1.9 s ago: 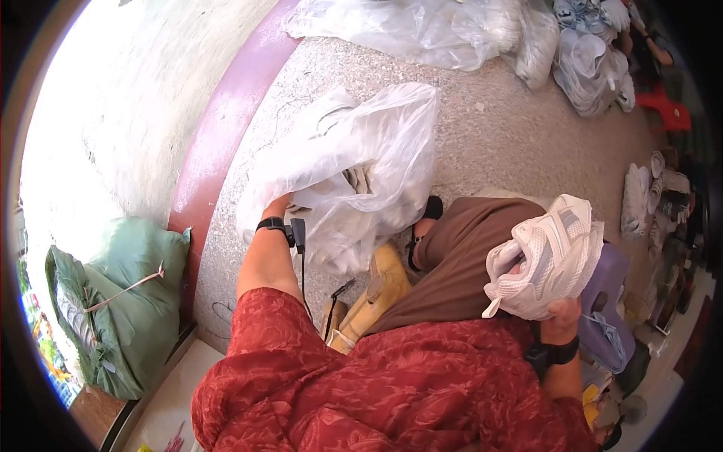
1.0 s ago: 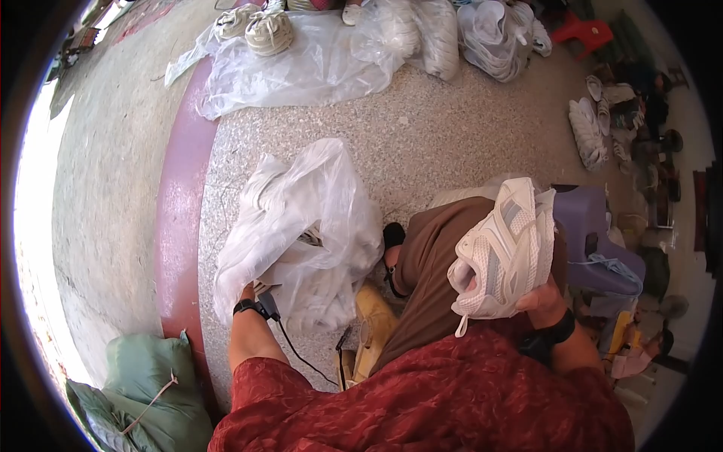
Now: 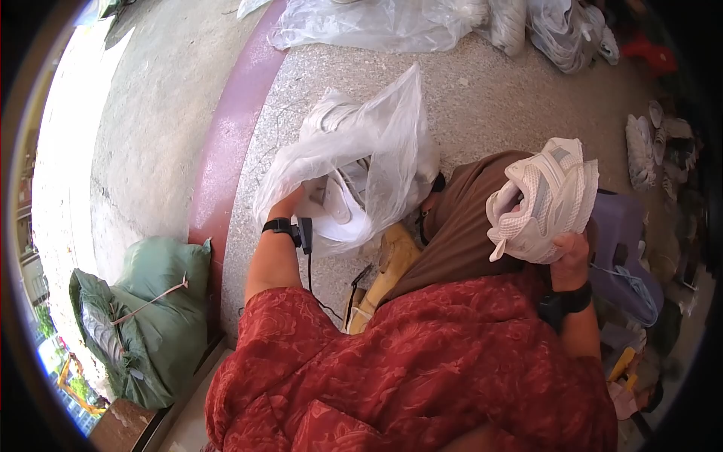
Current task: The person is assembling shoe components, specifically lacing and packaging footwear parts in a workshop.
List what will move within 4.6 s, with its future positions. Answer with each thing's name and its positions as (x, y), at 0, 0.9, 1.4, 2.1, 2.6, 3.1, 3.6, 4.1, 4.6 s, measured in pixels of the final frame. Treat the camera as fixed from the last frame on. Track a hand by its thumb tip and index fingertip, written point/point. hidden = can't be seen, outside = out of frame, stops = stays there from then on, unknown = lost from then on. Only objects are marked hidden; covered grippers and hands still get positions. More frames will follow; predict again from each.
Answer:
stack of beige shoe uppers: (544, 203) (536, 199) (559, 202) (632, 285) (613, 282) (605, 272) (641, 323) (588, 298) (585, 294)
stack of beige shoe uppers: (337, 201) (327, 191) (262, 219) (499, 269) (502, 294) (531, 285) (541, 289) (518, 274) (527, 269)
translucent plastic bag of shoe uppers: (350, 167) (350, 170) (358, 190) stops
left hand: (299, 184)/(300, 181) (313, 186)/(313, 181) (286, 218)/(285, 190) (461, 264)/(474, 208) (483, 277)/(487, 219) (530, 232)/(512, 202) (511, 289)/(489, 229) (502, 299)/(472, 256) (494, 300)/(488, 257)
right hand: (555, 242)/(548, 187) (550, 245)/(540, 190) (580, 234)/(572, 186) (635, 306)/(650, 279) (617, 298)/(630, 266) (606, 287)/(616, 259) (640, 342)/(655, 314) (577, 286)/(577, 271) (559, 300)/(555, 256)

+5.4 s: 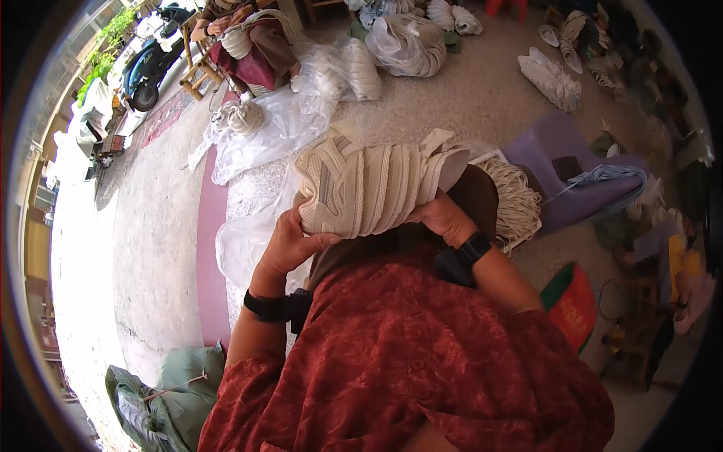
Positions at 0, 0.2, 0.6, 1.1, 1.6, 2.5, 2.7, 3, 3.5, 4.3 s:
stack of beige shoe uppers: (416, 181) (418, 143) hidden hidden hidden hidden hidden hidden hidden hidden
stack of beige shoe uppers: (350, 190) (356, 134) (413, 156) (410, 171) (410, 165) (411, 167) (412, 167) (405, 177) (415, 172) (413, 163)
left hand: (339, 238)/(333, 205) (355, 203)/(346, 152) (408, 204)/(410, 199) (408, 182)/(406, 156) (397, 177)/(402, 157) (395, 182)/(392, 164) (398, 183)/(391, 162) (388, 185)/(384, 163) (389, 176)/(387, 175) (462, 227)/(465, 214)
right hand: (405, 215)/(393, 175) (407, 178)/(399, 139) (433, 209)/(429, 207) (419, 194)/(437, 166) (412, 219)/(405, 187) (398, 223)/(398, 204) (413, 197)/(435, 171) (435, 190)/(448, 174) (488, 211)/(487, 216) (506, 222)/(495, 217)

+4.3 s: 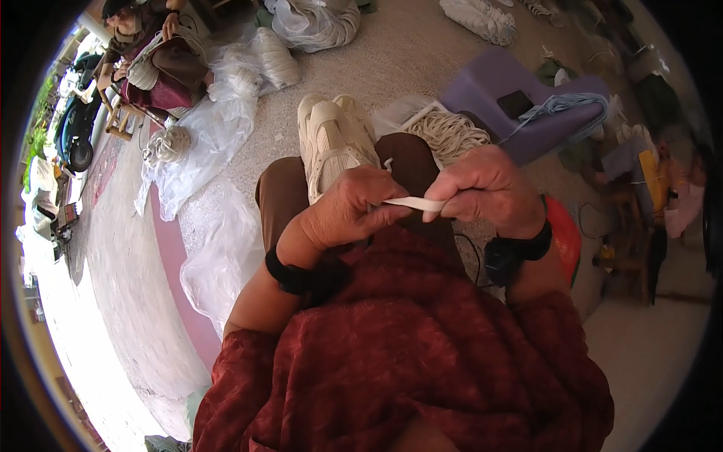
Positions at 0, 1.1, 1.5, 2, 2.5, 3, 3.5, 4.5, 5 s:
stack of beige shoe uppers: (337, 145) (337, 145) (334, 155) (328, 154) (337, 159) stops
cream flat shoelace: (416, 205) (352, 175) (353, 177) (343, 175) (341, 160) (341, 158) (345, 160) (341, 154) (338, 155)
left hand: (402, 217)/(403, 200) (344, 180)/(343, 182) (339, 183)/(338, 185) (336, 178)/(338, 182) (330, 170)/(325, 169) (332, 173)/(328, 170) (334, 176)/(332, 172) (335, 175)/(335, 171) (331, 174)/(325, 165)
right hand: (449, 211)/(435, 207) (359, 191)/(345, 154) (360, 186)/(346, 150) (342, 185)/(336, 169) (352, 157)/(354, 158) (356, 158)/(362, 158) (364, 159)/(370, 161) (360, 160)/(361, 158) (361, 156)/(359, 155)

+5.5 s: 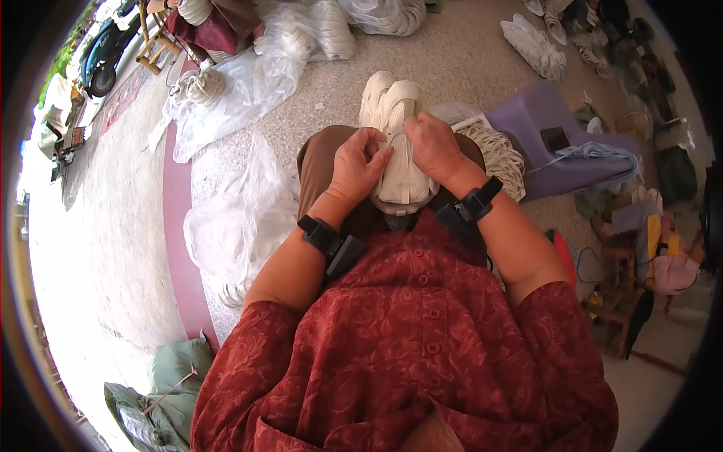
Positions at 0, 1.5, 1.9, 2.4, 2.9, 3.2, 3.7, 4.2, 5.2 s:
cream flat shoelace: (395, 133) (406, 146) (399, 143) (400, 136) (383, 143) (412, 137) (415, 138) (415, 145) (392, 130)
left hand: (389, 151)/(381, 142) (388, 149)/(387, 147) (379, 146)/(378, 144) (359, 118)/(363, 123) (207, 231)/(199, 223) (371, 154)/(366, 137) (189, 142)/(190, 144) (153, 210)/(155, 208) (181, 268)/(186, 273)
right hand: (413, 137)/(414, 133) (404, 152)/(404, 142) (402, 158)/(403, 139) (413, 150)/(422, 122) (437, 149)/(439, 141) (447, 149)/(453, 152) (567, 162)/(575, 167) (622, 196)/(623, 199) (577, 210)/(577, 210)

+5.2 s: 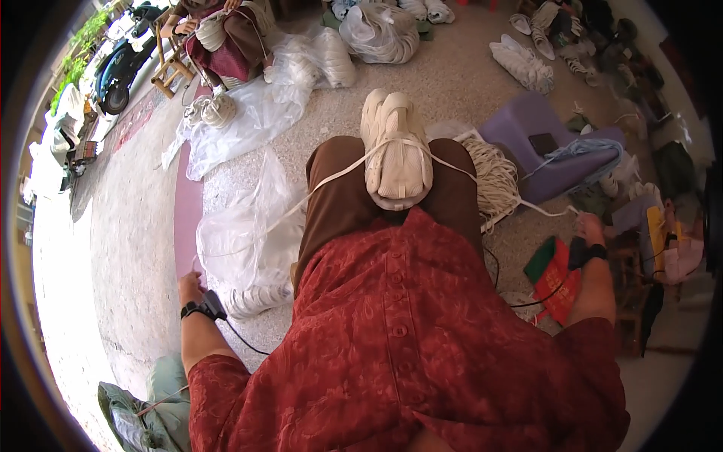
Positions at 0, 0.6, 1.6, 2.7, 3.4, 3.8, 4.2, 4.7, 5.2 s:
stack of beige shoe uppers: (395, 149) (395, 149) (401, 142) (400, 140) (401, 133) (400, 130) (400, 131) (403, 138) (397, 139)
cream flat shoelace: (395, 141) (409, 139) (402, 138) (394, 142) (405, 136) (410, 132) (410, 132) (391, 144) (384, 147)
left hand: (195, 267)/(199, 273) (406, 165)/(410, 162) (402, 151)/(407, 144) (407, 162)/(413, 155) (407, 150)/(406, 147) (411, 152)/(408, 149) (408, 150)/(407, 143) (410, 198)/(401, 193) (384, 174)/(381, 180)
right hand: (579, 214)/(579, 214) (429, 135)/(433, 136) (408, 136)/(415, 132) (418, 147)/(417, 144) (417, 146)/(411, 144) (416, 145)/(410, 140) (414, 144)/(408, 140) (423, 146)/(417, 139) (395, 198)/(409, 198)

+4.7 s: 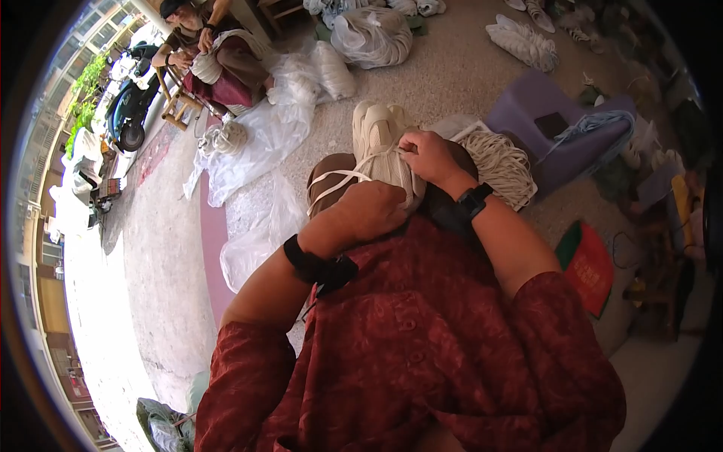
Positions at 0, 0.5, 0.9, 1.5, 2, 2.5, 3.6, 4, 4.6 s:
stack of beige shoe uppers: (386, 149) (379, 152) (379, 152) (379, 157) (380, 158) (382, 159) (381, 159) (387, 157) (370, 193)
cream flat shoelace: (373, 158) (362, 165) (361, 174) (356, 172) (368, 146) (378, 147) (379, 156) (355, 198) (385, 167)
left hand: (397, 210)/(389, 206) (369, 190)/(369, 196) (370, 198)/(372, 194) (313, 161)/(319, 164) (372, 150)/(371, 151) (373, 150)/(368, 152) (375, 161)/(379, 157) (372, 157)/(369, 152) (376, 160)/(380, 154)
right hand: (408, 153)/(401, 147) (378, 215)/(393, 212) (370, 186)/(375, 191) (392, 166)/(382, 160) (391, 161)/(380, 146) (392, 157)/(385, 144) (391, 163)/(396, 162) (363, 256)/(386, 256) (404, 141)/(397, 162)

